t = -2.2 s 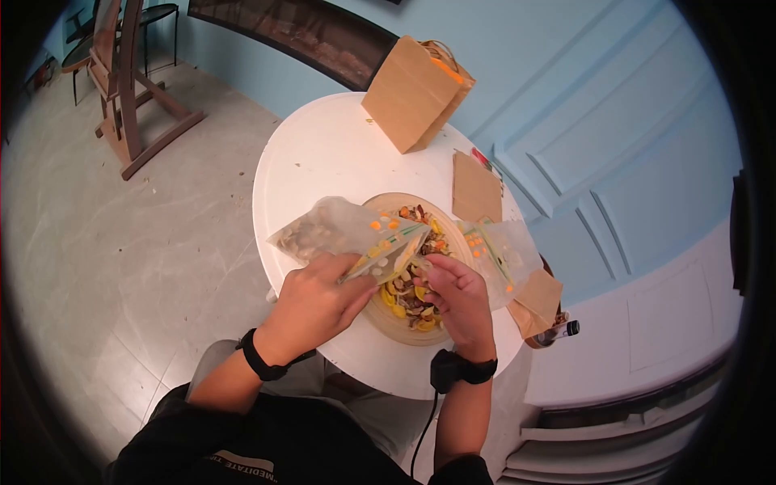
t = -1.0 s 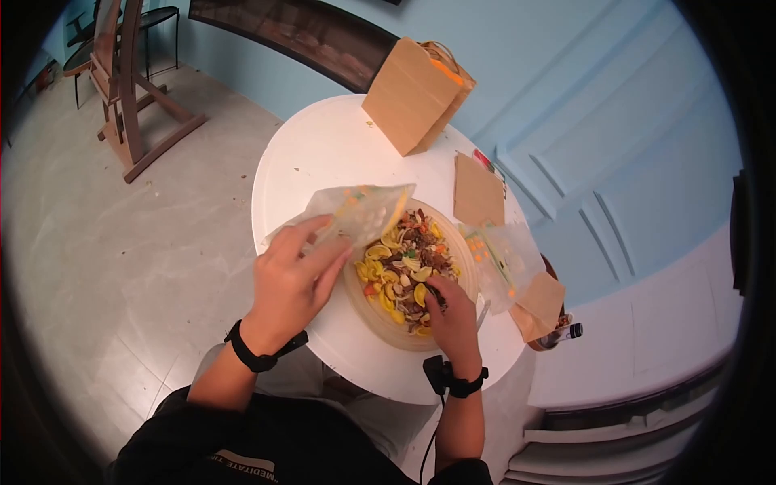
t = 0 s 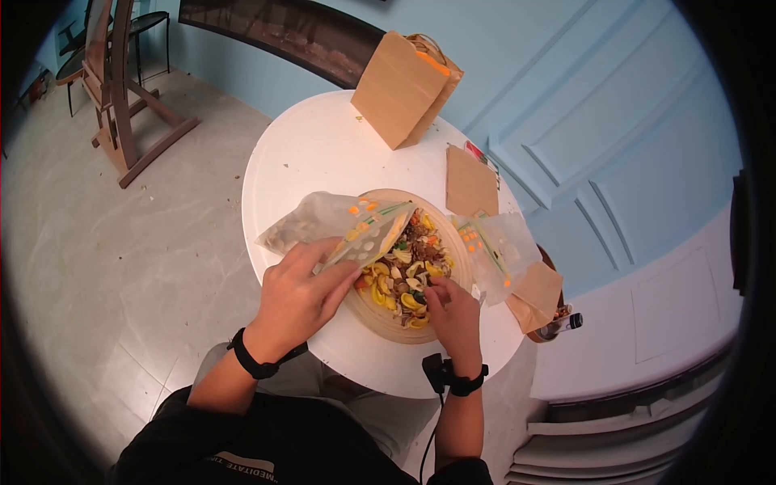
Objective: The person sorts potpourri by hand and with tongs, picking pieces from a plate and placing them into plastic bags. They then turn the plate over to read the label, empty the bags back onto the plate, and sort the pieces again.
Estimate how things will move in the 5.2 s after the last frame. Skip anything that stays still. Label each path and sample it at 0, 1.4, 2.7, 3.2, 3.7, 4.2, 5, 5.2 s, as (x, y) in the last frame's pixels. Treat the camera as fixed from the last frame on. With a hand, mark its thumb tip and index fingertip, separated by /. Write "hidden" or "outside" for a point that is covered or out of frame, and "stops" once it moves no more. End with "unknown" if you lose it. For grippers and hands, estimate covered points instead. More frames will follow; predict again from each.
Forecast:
left hand: (351, 276)/(352, 264) (342, 274)/(342, 263) (350, 282)/(355, 270) (357, 290)/(361, 278) (354, 282)/(357, 271) (354, 288)/(356, 277) stops
right hand: (427, 291)/(432, 282) (400, 288)/(402, 281) (408, 312)/(409, 304) (404, 263)/(410, 251) (413, 328)/(412, 319) (405, 319)/(408, 312) (418, 258)/(419, 248) (416, 276)/(417, 271)

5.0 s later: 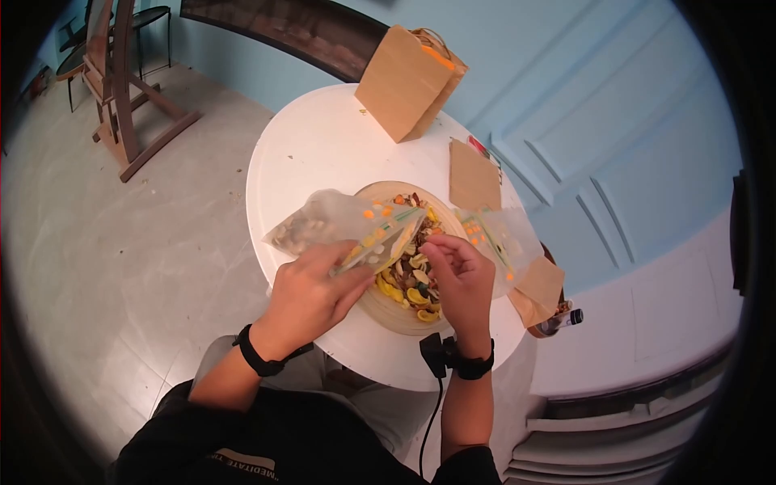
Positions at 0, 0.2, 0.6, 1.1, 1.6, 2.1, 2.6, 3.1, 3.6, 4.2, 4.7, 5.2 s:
right hand: (425, 249)/(426, 238) (422, 267)/(423, 262) (420, 311)/(423, 304) (420, 309)/(428, 295) (422, 298)/(430, 293) (439, 290)/(440, 288) (424, 301)/(427, 295) (412, 300)/(409, 297) (429, 292)/(430, 288) (419, 300)/(421, 297) (418, 309)/(421, 294) (416, 308)/(414, 297)

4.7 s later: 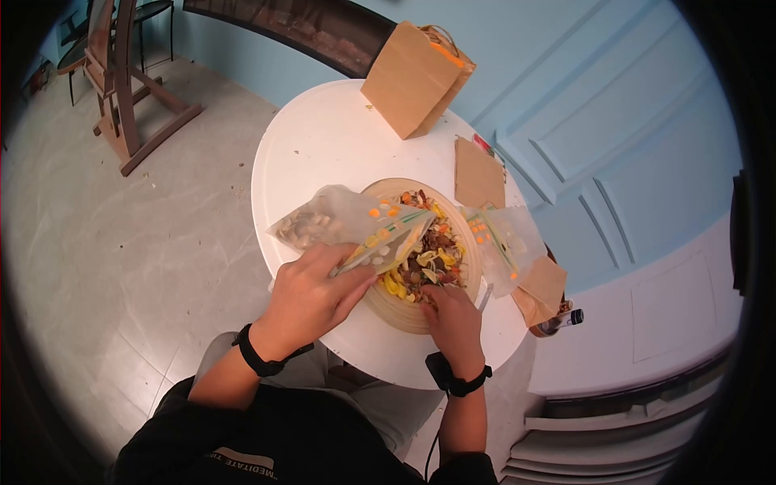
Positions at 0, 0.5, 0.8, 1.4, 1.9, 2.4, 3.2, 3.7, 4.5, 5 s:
left hand: (365, 282)/(369, 270) (366, 283)/(370, 271) (364, 282)/(367, 271) (369, 283)/(374, 272) (368, 279)/(372, 267) (369, 274)/(373, 264) (371, 266)/(374, 257) stops
right hand: (425, 306)/(428, 291) (422, 305)/(420, 294) (420, 304)/(421, 298) (417, 271)/(422, 263) (429, 256)/(433, 244) (444, 268)/(448, 256) (437, 267)/(437, 255) (446, 259)/(442, 250) (439, 237)/(438, 229) (441, 255)/(439, 254)

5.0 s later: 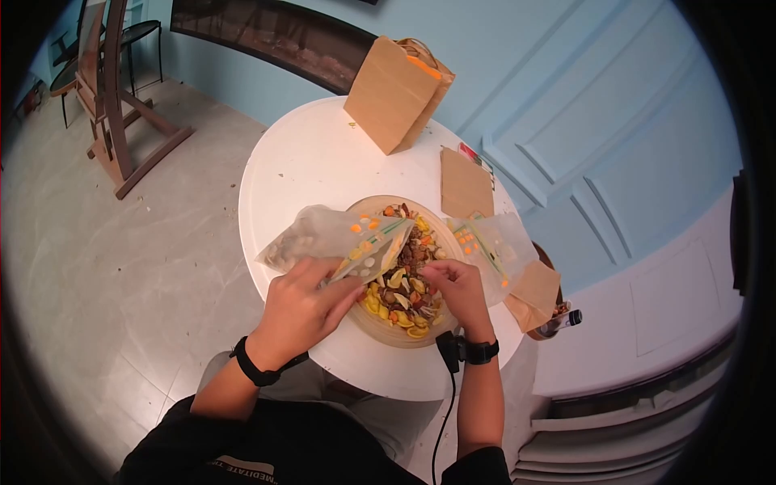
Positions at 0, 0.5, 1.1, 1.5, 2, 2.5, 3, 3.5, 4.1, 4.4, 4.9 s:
clear zip bag with orange dots: (337, 240) (337, 241) (353, 259) (363, 265) (368, 252) (354, 187) (379, 200) (418, 222) stops
left hand: (355, 291)/(356, 283) (355, 288)/(357, 278) (353, 302)/(356, 293) (356, 301)/(356, 291) (359, 288)/(355, 278) (345, 164)/(338, 158) (361, 220)/(358, 183) (374, 265)/(376, 238) (431, 289)/(427, 275) (421, 276)/(429, 262) (452, 252)/(455, 240)
right hand: (425, 270)/(424, 269) (430, 264)/(426, 252) (435, 302)/(433, 298) (447, 293)/(444, 289) (409, 252)/(408, 242) (470, 221)/(466, 220) (466, 227)/(467, 220) (457, 229)/(454, 228) (472, 224)/(475, 219) (471, 224)/(473, 218) (480, 222)/(481, 216)

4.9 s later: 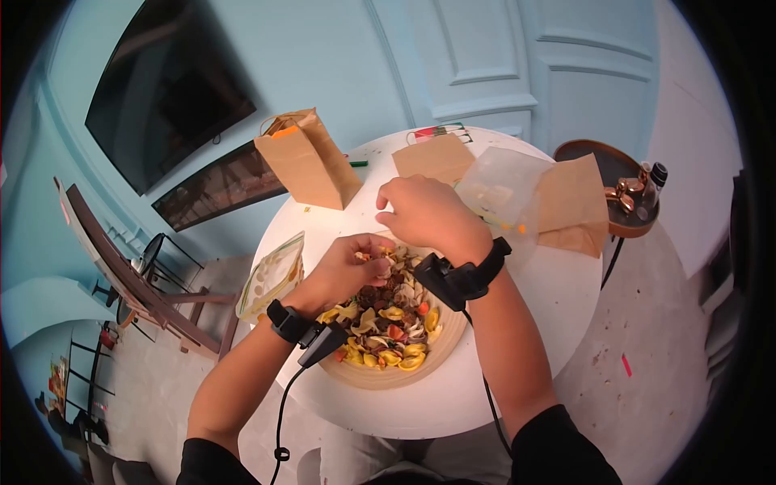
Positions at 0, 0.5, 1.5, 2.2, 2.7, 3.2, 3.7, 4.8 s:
left hand: (388, 267)/(393, 250) (366, 252)/(357, 219) (357, 269)/(335, 220) (306, 237)/(308, 230) (290, 260)/(294, 239) (421, 289)/(416, 280) (418, 290)/(413, 278) (397, 251)/(405, 246)
right hand: (381, 219)/(390, 209) (376, 248)/(371, 237) (365, 240)/(366, 237) (345, 243)/(353, 233) (360, 224)/(371, 215) (380, 211)/(391, 200) (385, 207)/(395, 204) (384, 205)/(398, 194)

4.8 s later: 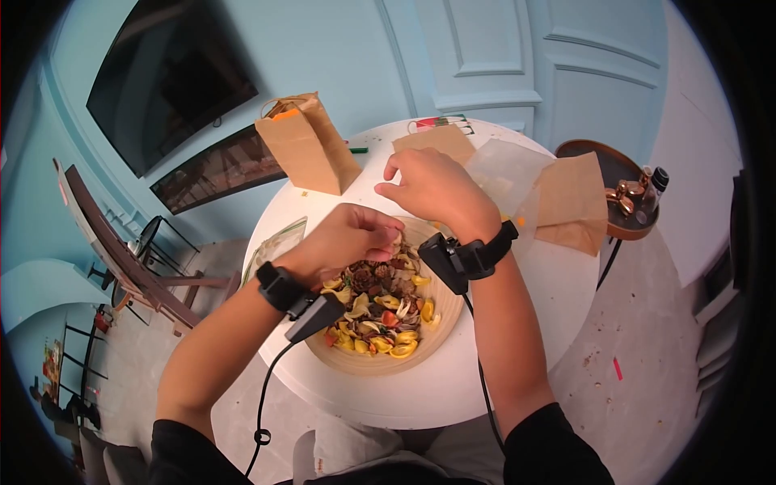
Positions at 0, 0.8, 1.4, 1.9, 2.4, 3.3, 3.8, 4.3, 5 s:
left hand: (393, 235)/(401, 231) (268, 255)/(277, 246) (306, 255)/(308, 244) (409, 276)/(400, 262) (394, 274)/(395, 263) (405, 263)/(405, 260) (286, 241)/(289, 232) (379, 281)/(376, 276) (287, 251)/(286, 245)

